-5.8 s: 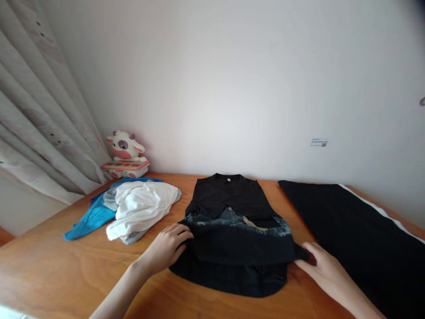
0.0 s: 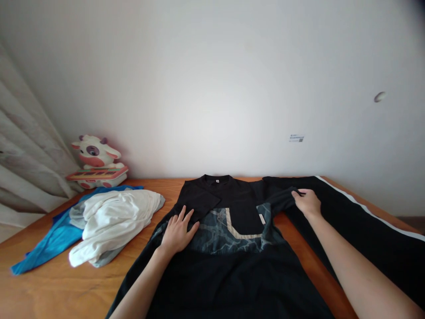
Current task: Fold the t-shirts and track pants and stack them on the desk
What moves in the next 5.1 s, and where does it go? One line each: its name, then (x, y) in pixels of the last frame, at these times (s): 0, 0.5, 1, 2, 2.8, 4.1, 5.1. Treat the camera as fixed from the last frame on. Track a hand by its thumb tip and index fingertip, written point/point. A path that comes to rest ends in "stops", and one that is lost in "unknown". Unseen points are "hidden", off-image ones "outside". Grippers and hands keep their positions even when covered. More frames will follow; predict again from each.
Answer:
right hand: (289, 191)/(295, 189) (284, 247)/(293, 258) (300, 259)/(305, 268) (243, 210)/(246, 201) (216, 203)/(217, 196) (282, 199)/(288, 201) (262, 219)/(254, 207)

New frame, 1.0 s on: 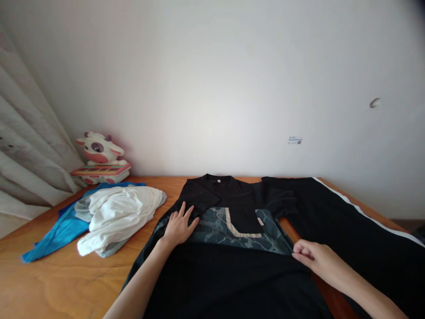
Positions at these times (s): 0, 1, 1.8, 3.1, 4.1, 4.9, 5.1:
black t-shirt with patterned chest band: (224, 252) (221, 241) (221, 241) (224, 242) (226, 239) stops
left hand: (196, 219)/(192, 207) (209, 207)/(205, 199) (200, 209)/(201, 204) (196, 217)/(197, 209) (226, 193)/(225, 192) (226, 196)/(220, 190) (223, 196)/(217, 189)
right hand: (294, 253)/(299, 261) (242, 208)/(245, 199) (216, 200)/(217, 194) (279, 198)/(285, 200) (260, 216)/(253, 205) (263, 216)/(256, 203) (268, 214)/(259, 205)

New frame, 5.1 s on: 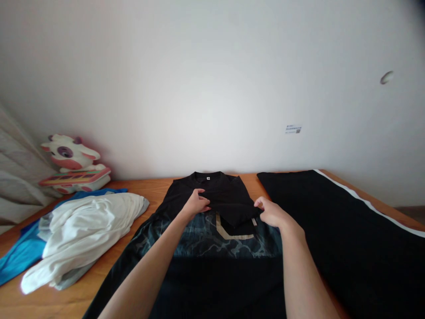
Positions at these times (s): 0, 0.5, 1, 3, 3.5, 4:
black t-shirt with patterned chest band: (214, 253) (210, 259) (207, 270) (207, 270) (207, 286) (211, 249)
left hand: (212, 200)/(206, 191) (237, 226)/(236, 228) (197, 222)/(197, 216) outside outside (118, 259)/(127, 258)
right hand: (265, 218)/(255, 207) (267, 223)/(256, 215) (228, 204)/(229, 196) unknown

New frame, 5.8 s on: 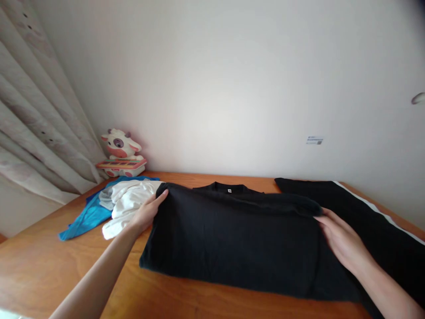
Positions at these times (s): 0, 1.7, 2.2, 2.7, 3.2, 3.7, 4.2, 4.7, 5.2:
black t-shirt with patterned chest band: (238, 239) (231, 254) (230, 251) (228, 251) (230, 249) (232, 249) (237, 233) (235, 234) (235, 238)
right hand: (315, 215)/(310, 211) (318, 253)/(312, 249) (280, 218)/(282, 218) (279, 221)/(281, 217) (277, 198)/(281, 202) (272, 206)/(280, 210) (283, 192)/(285, 193) (271, 195)/(274, 192) (230, 201)/(228, 200)

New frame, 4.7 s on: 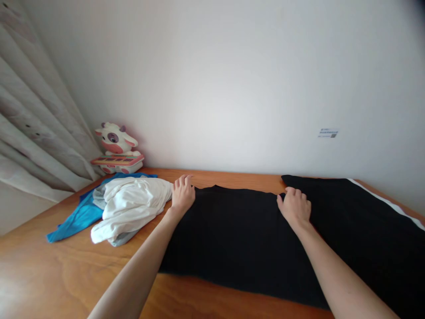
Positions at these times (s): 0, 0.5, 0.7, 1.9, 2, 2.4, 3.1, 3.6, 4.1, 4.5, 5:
black t-shirt with patterned chest band: (238, 237) (237, 241) (235, 242) (235, 242) (235, 242) (235, 242) (235, 242) (235, 242) (235, 242) (235, 242) (229, 239)
left hand: (194, 187)/(194, 178) (226, 200)/(229, 192) (225, 203)/(224, 195) (190, 207)/(188, 198) (189, 206)/(188, 198) (231, 206)/(234, 194) (214, 189)/(214, 186) (186, 188)/(188, 187) (189, 184)/(188, 186) (195, 196)/(185, 193) (201, 194)/(196, 193)
right hand: (278, 194)/(282, 191) (232, 200)/(230, 198) (234, 205)/(231, 199) (269, 211)/(273, 202) (269, 209)/(273, 201) (232, 205)/(229, 197) (241, 196)/(240, 191) (286, 194)/(278, 191) (285, 192)/(282, 194) (272, 200)/(284, 200) (270, 204)/(275, 207)

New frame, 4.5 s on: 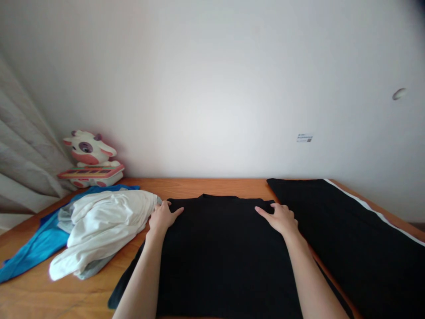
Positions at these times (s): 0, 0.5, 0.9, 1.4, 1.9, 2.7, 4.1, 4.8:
black t-shirt with patterned chest band: (224, 253) (218, 253) (220, 261) (235, 262) (395, 283) (420, 268) (311, 209) (311, 209)
left hand: (181, 208)/(170, 206) (187, 206)/(182, 204) (192, 209)/(189, 208) (202, 202)/(201, 201) (281, 151)/(273, 148) outside (206, 248)/(211, 244) (183, 231)/(187, 224)
right hand: (258, 206)/(270, 205) (257, 211)/(262, 213) (270, 233)/(273, 234) (296, 263)/(293, 254) outside outside (225, 231)/(225, 232) (224, 236)/(227, 235)

